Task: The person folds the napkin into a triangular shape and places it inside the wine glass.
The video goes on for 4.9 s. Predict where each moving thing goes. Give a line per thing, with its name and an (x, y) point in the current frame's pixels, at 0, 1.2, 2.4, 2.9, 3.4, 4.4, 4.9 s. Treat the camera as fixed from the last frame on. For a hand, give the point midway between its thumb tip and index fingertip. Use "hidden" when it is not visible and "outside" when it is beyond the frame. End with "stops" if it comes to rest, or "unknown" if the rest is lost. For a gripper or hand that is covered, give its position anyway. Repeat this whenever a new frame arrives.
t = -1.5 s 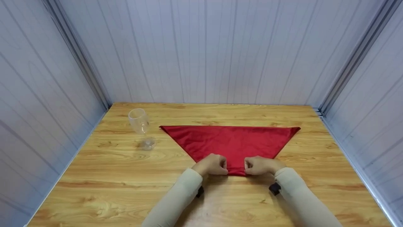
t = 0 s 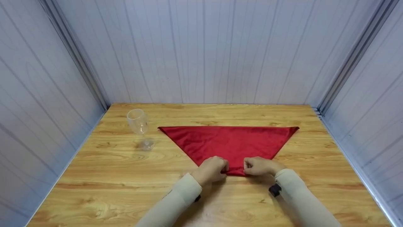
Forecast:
left hand: (223, 172) (222, 166) (221, 164) (221, 164) (221, 165) (221, 172) (221, 168)

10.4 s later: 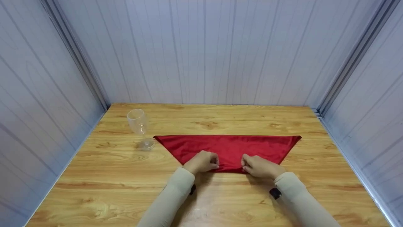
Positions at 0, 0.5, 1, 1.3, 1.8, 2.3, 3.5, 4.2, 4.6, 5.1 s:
left hand: (216, 166) (215, 166) (215, 166) (216, 170) (216, 175) (215, 173) (215, 168) (213, 166) (214, 167) (214, 170)
right hand: (241, 166) (241, 168) (241, 172) (242, 173) (243, 177) (243, 175) (243, 168) (243, 167) (244, 168) (242, 173)

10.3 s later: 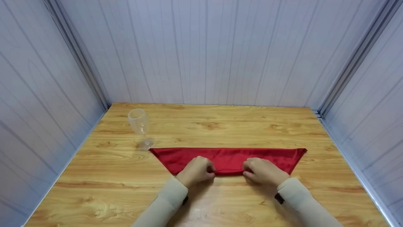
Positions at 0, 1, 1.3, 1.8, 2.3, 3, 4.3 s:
left hand: (212, 174) (212, 168) stops

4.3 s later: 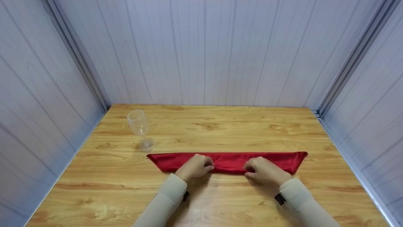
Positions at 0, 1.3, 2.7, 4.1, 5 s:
right hand: (242, 173) (242, 164) (242, 169) (244, 171) (243, 166)

